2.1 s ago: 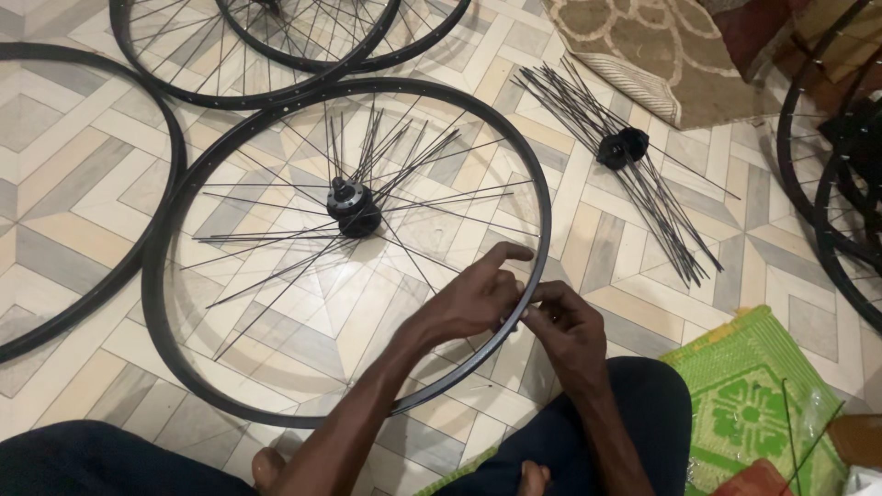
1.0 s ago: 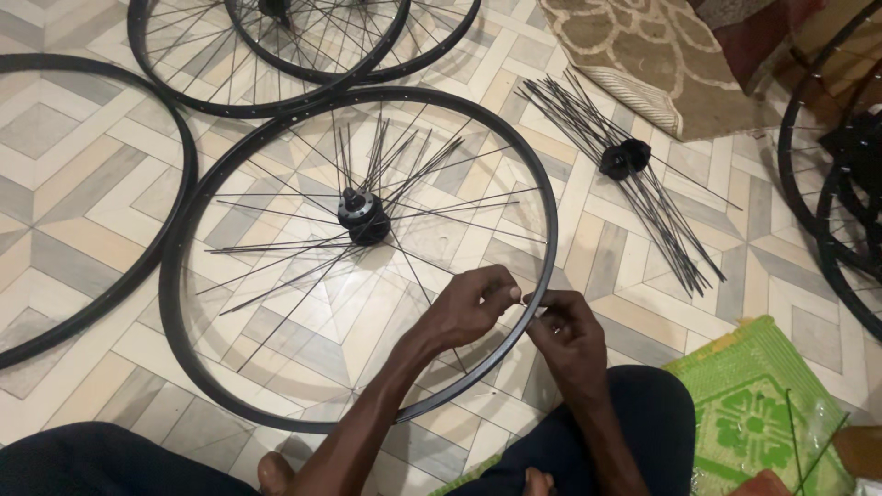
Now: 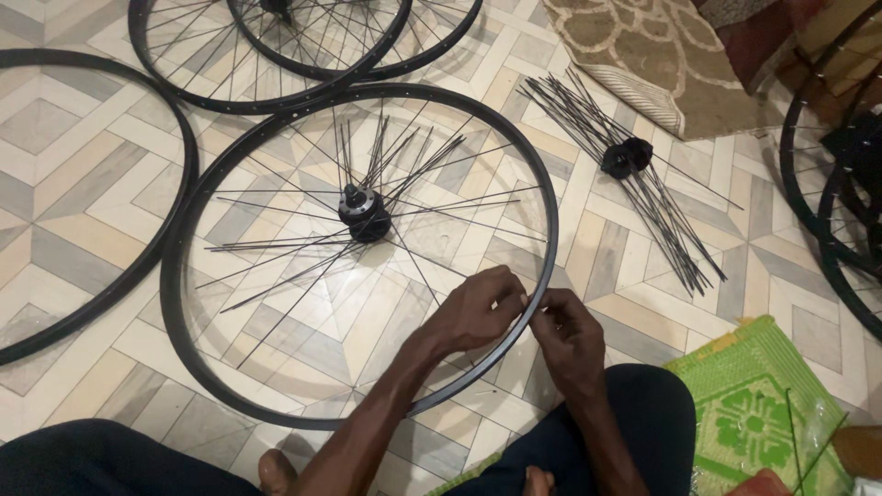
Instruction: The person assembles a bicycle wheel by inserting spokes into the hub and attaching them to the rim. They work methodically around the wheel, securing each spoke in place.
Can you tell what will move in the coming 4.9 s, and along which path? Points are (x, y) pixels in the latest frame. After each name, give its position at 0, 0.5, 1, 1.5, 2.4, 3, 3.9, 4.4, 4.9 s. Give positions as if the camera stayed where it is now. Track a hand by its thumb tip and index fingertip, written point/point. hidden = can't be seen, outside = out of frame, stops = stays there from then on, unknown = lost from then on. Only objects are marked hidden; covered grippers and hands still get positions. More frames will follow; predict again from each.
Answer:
left hand: (523, 299)/(516, 303) (450, 294)/(418, 263) (496, 285)/(484, 291) (508, 280)/(499, 291) (507, 282)/(503, 295) (510, 284)/(506, 295) (538, 306)/(538, 297) (538, 305)/(550, 268) (528, 301)/(540, 267)
right hand: (533, 313)/(534, 305) (530, 307)/(530, 298) (567, 309)/(557, 292) (561, 317)/(559, 309) (539, 333)/(545, 326) (543, 329)/(550, 319) (548, 330)/(551, 314) (543, 328)/(547, 320) (536, 324)/(540, 318)

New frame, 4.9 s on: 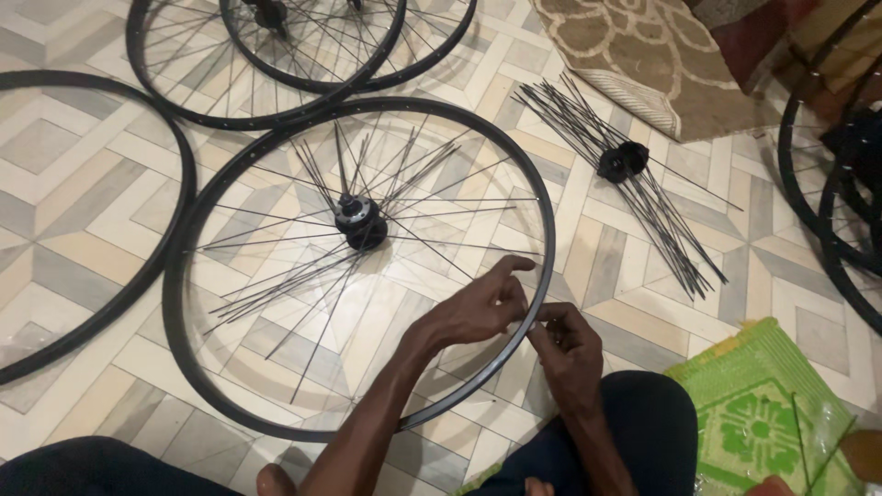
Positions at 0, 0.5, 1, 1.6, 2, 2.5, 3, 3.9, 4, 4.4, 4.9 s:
left hand: (522, 304)/(534, 270) (520, 312)/(528, 273) (527, 293)/(530, 267) (347, 292)/(323, 243) (329, 277)/(323, 265) (358, 304)/(349, 285) (450, 265)/(420, 248) (323, 262)/(328, 209) (334, 252)/(331, 202) (332, 223)/(339, 187) (345, 229)/(326, 197)
right hand: (531, 326)/(535, 320) (533, 320)/(533, 315) (533, 323)/(533, 313) (527, 335)/(525, 317) (556, 335)/(534, 323) (570, 336)/(533, 307) (583, 327)/(534, 299) (527, 314)/(532, 299) (531, 310)/(531, 300) (533, 298)/(533, 290) (529, 295)/(532, 288)

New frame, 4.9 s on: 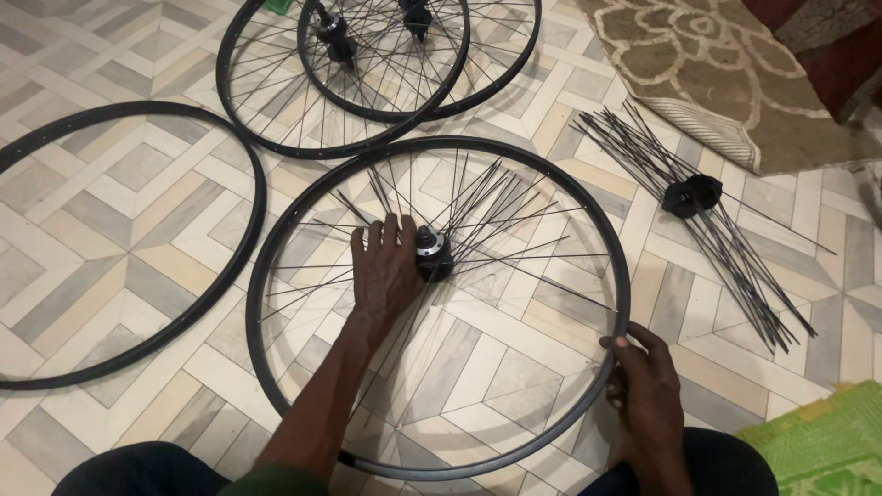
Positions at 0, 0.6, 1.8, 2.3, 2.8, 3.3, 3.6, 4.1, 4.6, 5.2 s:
partly laced black bicycle wheel: (437, 292) (432, 293) (429, 309) (427, 313) (426, 310) (424, 307) (424, 306) (422, 303) stops
left hand: (425, 255)/(409, 222) (412, 243)/(419, 217) (399, 325)/(430, 325) (438, 338)/(402, 305) (454, 338)/(430, 327) (486, 267)/(443, 275) (490, 267)/(451, 254) (482, 271)/(440, 253) (465, 293)/(456, 290) (548, 368)/(466, 326)
right hand: (621, 341)/(621, 330) (613, 342)/(613, 337) (636, 394)/(622, 381) (624, 384)/(616, 375) (618, 379)/(612, 371) (614, 372)/(607, 366) (615, 372)/(607, 365) (611, 370)/(603, 364) stops

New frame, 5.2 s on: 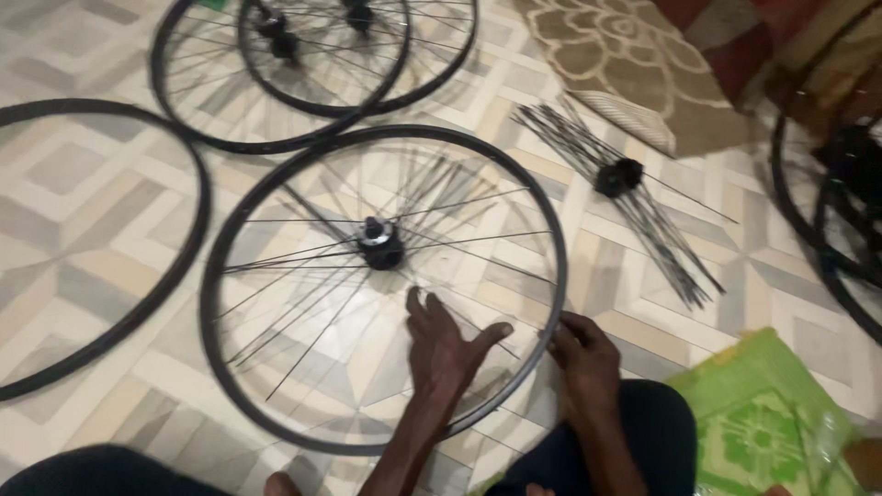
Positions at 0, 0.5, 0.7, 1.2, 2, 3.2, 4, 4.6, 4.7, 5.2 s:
partly laced black bicycle wheel: (383, 278) (377, 270) (374, 269) (373, 257) (378, 255) (395, 259) (397, 260) (399, 260) (399, 259) (389, 254)
left hand: (506, 324)/(431, 295) (515, 334)/(521, 315) (525, 322)/(533, 321) (518, 306)/(524, 296) (528, 302)/(523, 296) (538, 307)/(519, 317) (546, 305)/(536, 317) (439, 259)/(449, 245) (364, 250)/(363, 238) (197, 257)/(198, 246)
right hand: (559, 327)/(558, 316) (558, 318)/(554, 310) (565, 316)/(559, 305) (548, 326)/(551, 319) (550, 322)/(549, 312) (561, 326)/(558, 311) (555, 325)/(557, 309) (560, 320)/(555, 312) (558, 318)/(555, 309) (549, 312)/(550, 305)

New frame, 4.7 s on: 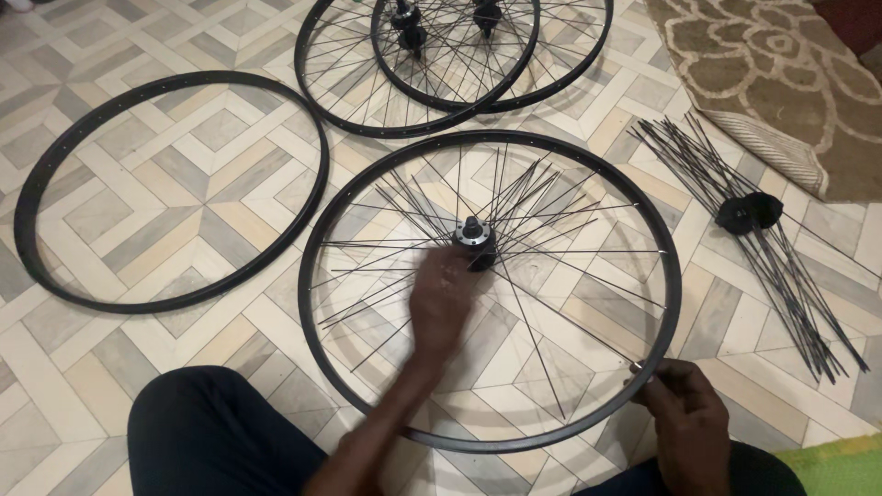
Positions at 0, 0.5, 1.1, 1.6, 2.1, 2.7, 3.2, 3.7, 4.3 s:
partly laced black bicycle wheel: (487, 281) (478, 275) (469, 277) (456, 278) (471, 283) (473, 287) stops
left hand: (459, 269)/(459, 257) (307, 246)/(309, 235) (299, 257)/(305, 239) (435, 289)/(446, 273) (636, 372)/(645, 343) (643, 365)/(643, 335) (581, 363)/(555, 313) (612, 377)/(601, 380) (634, 389)/(612, 371)
right hand: (651, 380)/(647, 369) (640, 371)/(642, 362) (632, 378)/(627, 363) (637, 381)/(633, 373) (641, 387)/(643, 377) (645, 390)/(645, 379) (647, 386)/(646, 375) (834, 494)/(836, 478) outside

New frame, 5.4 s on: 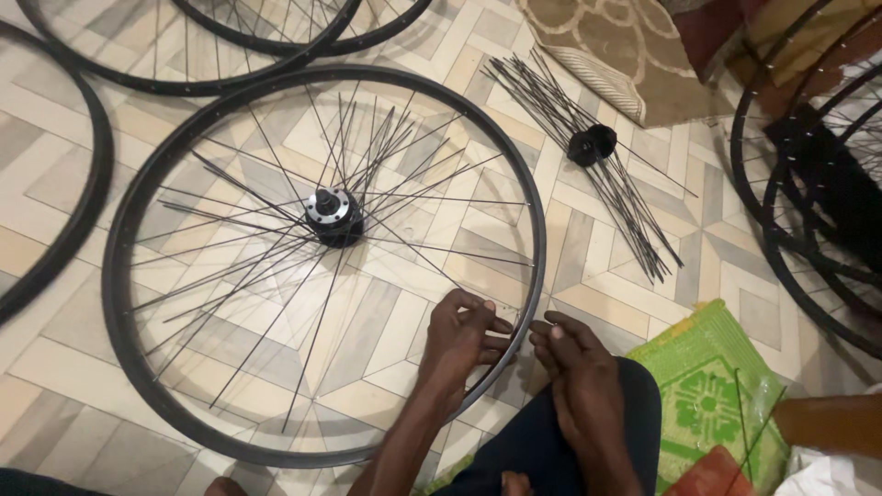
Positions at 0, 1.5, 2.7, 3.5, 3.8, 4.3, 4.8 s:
partly laced black bicycle wheel: (327, 254) (324, 249) (324, 247) (334, 260) (340, 265) (357, 270) (354, 272)
handful of small silver spoke nipples: hidden (555, 345) (549, 349) (554, 353) (562, 352) (561, 361) (562, 365)
left hand: (491, 301)/(486, 310) (483, 296)/(490, 310) (483, 298)/(487, 312) (503, 313)/(491, 312) (511, 322)/(497, 322) (531, 331)/(535, 300) (524, 335)/(534, 297)
right hand: (556, 330)/(546, 316) (530, 336)/(536, 324) (522, 341)/(533, 330) (525, 349)/(525, 336) (531, 350)/(529, 337) (532, 355)/(533, 341) (533, 358)/(534, 346)

